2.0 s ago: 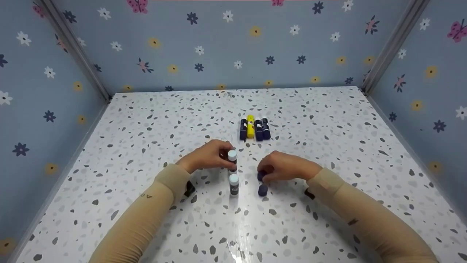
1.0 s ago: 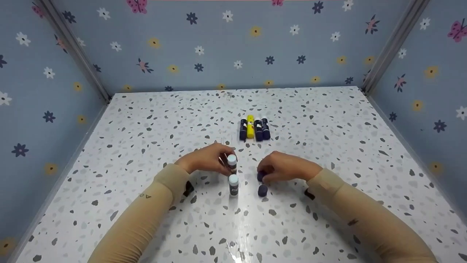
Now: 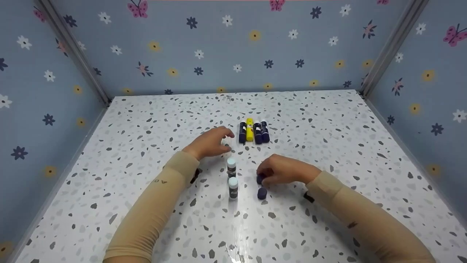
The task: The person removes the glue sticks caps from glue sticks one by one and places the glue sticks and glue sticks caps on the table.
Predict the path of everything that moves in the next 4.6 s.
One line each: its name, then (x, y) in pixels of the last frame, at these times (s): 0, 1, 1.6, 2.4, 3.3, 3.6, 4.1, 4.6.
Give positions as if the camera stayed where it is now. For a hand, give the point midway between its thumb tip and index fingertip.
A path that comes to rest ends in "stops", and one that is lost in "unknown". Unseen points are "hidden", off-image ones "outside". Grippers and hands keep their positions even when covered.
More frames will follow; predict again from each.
dark blue glue stick: (243, 130) (243, 128) (242, 129) (235, 127) (235, 128) (234, 127) (232, 121) (242, 116)
left hand: (227, 140) (240, 132) (241, 133) (230, 131) (225, 133) (224, 133) (224, 126) (234, 123)
right hand: (255, 178) (256, 178) (256, 179) (256, 179) (254, 176) (255, 174) (257, 165) (259, 144)

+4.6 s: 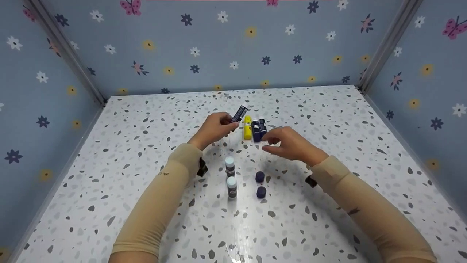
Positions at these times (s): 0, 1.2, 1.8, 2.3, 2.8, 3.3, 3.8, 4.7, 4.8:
dark blue glue stick: (239, 114) (249, 114) (245, 120) (246, 126) (245, 130) (244, 128) (244, 126) (225, 126) (222, 126)
dark blue glue stick cap: hidden (252, 131) (259, 132) (260, 133) (259, 133) (255, 128) (255, 126) (269, 124) (272, 124)
left hand: (232, 121) (247, 122) (240, 117) (240, 122) (238, 126) (234, 125) (235, 124) (217, 128) (212, 128)
right hand: (257, 143) (246, 134) (252, 132) (256, 133) (254, 133) (250, 129) (246, 126) (259, 125) (261, 125)

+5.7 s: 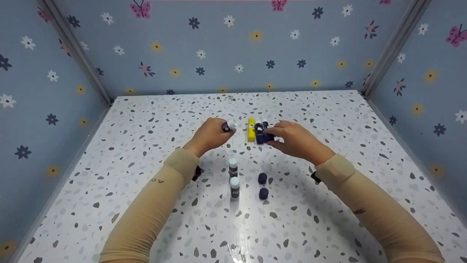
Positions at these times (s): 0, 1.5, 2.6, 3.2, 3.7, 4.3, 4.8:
dark blue glue stick: (226, 127) (227, 130) (226, 133) (227, 133) (230, 137) (233, 146) (233, 150)
dark blue glue stick cap: (269, 137) (263, 162) (261, 166) stops
left hand: (224, 130) (225, 129) (227, 133) (228, 133) (230, 137) (230, 145) (231, 150)
right hand: (261, 136) (259, 162) (258, 166) stops

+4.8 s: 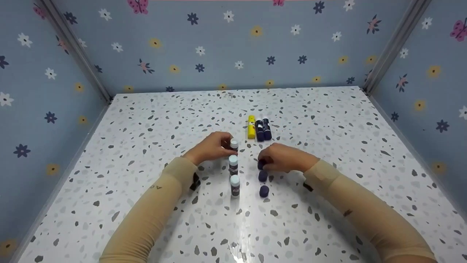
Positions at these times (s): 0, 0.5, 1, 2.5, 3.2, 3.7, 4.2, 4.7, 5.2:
yellow glue stick: (251, 125) (251, 125) (251, 125) (251, 125) (249, 124) (248, 124) (246, 121) (245, 117) (246, 107)
yellow glue stick cap: (251, 136) (251, 136) (251, 136) (251, 136) (251, 135) (251, 135) (251, 137) (253, 130) (255, 122)
right hand: (257, 164) (256, 164) (255, 163) (248, 121) (245, 119) (244, 122) (244, 123) (244, 120) (246, 112)

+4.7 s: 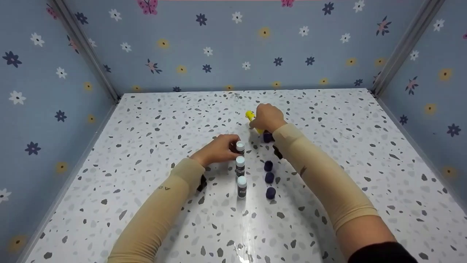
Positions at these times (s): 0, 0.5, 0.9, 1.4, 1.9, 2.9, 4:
yellow glue stick: (252, 118) (253, 108) (253, 103) (255, 102) (250, 110) (252, 120) (251, 120)
yellow glue stick cap: (260, 131) (262, 123) (266, 117) (266, 108) (264, 113) (261, 121) (261, 121)
left hand: (237, 150) (237, 150) (232, 149) (222, 122) (231, 110) (239, 114) (238, 116)
right hand: (251, 121) (253, 113) (258, 110) (259, 107) (256, 111) (252, 118) (252, 122)

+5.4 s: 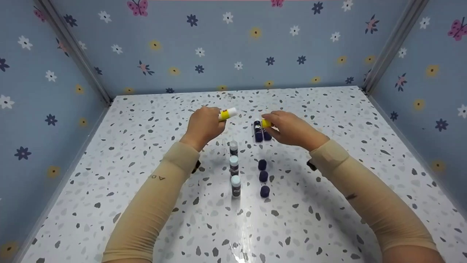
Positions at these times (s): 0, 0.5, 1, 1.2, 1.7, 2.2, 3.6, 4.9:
yellow glue stick: (224, 115) (221, 119) (221, 121) (221, 121) (219, 123) (218, 123) (227, 120) (232, 134)
yellow glue stick cap: (266, 123) (266, 133) (264, 143) (263, 147) (262, 152) stops
left hand: (216, 116) (219, 120) (222, 122) (222, 123) (223, 124) (223, 122) (225, 116) (230, 135)
right hand: (258, 122) (259, 132) (258, 142) (257, 145) (256, 150) stops

